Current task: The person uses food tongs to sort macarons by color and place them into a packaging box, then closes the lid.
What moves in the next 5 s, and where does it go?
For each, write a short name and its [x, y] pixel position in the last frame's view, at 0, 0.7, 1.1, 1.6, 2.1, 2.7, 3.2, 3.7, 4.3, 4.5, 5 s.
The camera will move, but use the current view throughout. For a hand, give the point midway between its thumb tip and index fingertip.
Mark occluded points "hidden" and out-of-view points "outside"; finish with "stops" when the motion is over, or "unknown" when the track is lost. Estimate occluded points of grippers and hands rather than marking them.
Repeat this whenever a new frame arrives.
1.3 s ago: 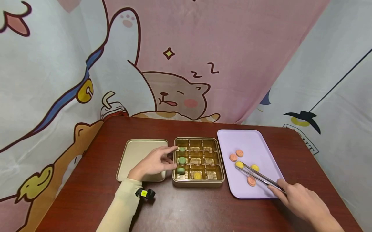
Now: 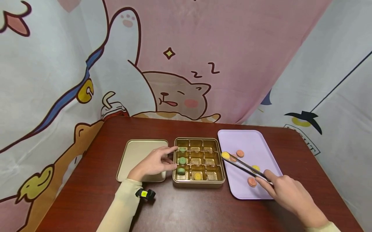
metal food tongs: [249, 169] [229, 166] [222, 166] [221, 165] [221, 166] [226, 166] [237, 167] [252, 167] [269, 176] [271, 177] [277, 180]
yellow macaron: [226, 155] [206, 155] [199, 156] [196, 162] stops
right hand: [266, 184] [248, 178] [240, 177] [239, 176] [240, 177] [246, 177] [255, 178] [271, 183] [287, 192] [289, 193] [293, 196]

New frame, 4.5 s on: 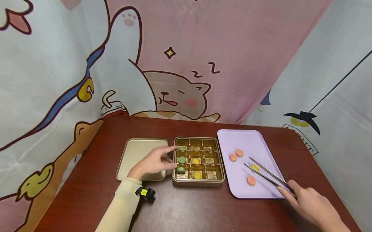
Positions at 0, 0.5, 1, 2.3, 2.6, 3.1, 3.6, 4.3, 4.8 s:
metal food tongs: [270, 176] [276, 179] [276, 182] [272, 179] [268, 173] [253, 165] [233, 157] [217, 154] [217, 153]
yellow macaron: [255, 168] [255, 168] [255, 168] [251, 163] [247, 158] [231, 150] [213, 144] [197, 143] [195, 149]
right hand: [288, 192] [292, 195] [292, 199] [289, 195] [285, 189] [269, 180] [249, 169] [233, 164] [233, 164]

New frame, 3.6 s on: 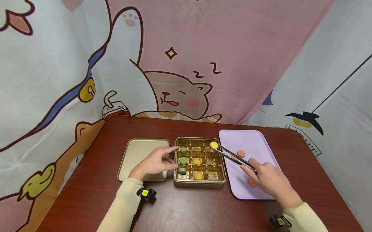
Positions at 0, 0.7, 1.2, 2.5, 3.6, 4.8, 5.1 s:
metal food tongs: [235, 158] [218, 155] [218, 154] [236, 156] [251, 162] [255, 172] [255, 173]
yellow macaron: [214, 145] [198, 144] [196, 149] stops
right hand: [251, 170] [235, 165] [234, 165] [252, 168] [267, 178] [269, 183] [269, 184]

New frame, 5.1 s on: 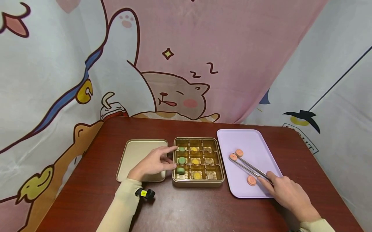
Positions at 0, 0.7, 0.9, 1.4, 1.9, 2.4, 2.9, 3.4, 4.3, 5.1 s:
metal food tongs: [253, 171] [253, 171] [253, 171] [252, 167] [249, 167] [243, 173] [240, 181] [240, 179] [248, 172] [257, 165]
pink macaron: [233, 157] [233, 157] [233, 156] [231, 153] [227, 153] [220, 161] [216, 169] [212, 176] stops
right hand: [267, 183] [267, 184] [267, 183] [268, 182] [266, 182] [262, 187] [260, 193] [260, 193] [268, 187] [273, 179]

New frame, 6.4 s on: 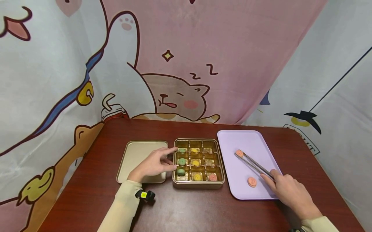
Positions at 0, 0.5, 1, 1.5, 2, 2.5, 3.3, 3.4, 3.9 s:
metal food tongs: [257, 168] [258, 168] [257, 167] [252, 165] [242, 167] [235, 171] [234, 168] [235, 168] [246, 169]
pink macaron: [239, 153] [240, 153] [239, 152] [232, 149] [220, 153] [213, 158] [210, 163] stops
right hand: [272, 181] [272, 181] [272, 180] [269, 179] [260, 182] [254, 185] [254, 185] [254, 184] [263, 185]

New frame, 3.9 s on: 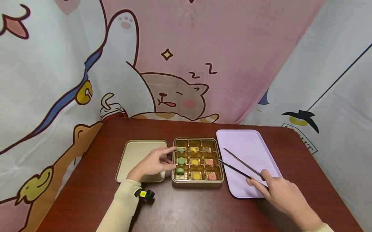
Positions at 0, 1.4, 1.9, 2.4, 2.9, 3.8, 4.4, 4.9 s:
metal food tongs: [245, 168] [272, 186] [273, 190] [273, 192] [273, 192] [272, 185] [263, 176] [246, 165]
pink macaron: [250, 182] [250, 182] [250, 182] [251, 179] [251, 179] [249, 169] [241, 160] [226, 151]
right hand: [261, 184] [290, 201] [291, 206] [293, 209] [293, 210] [290, 201] [281, 190] [263, 178]

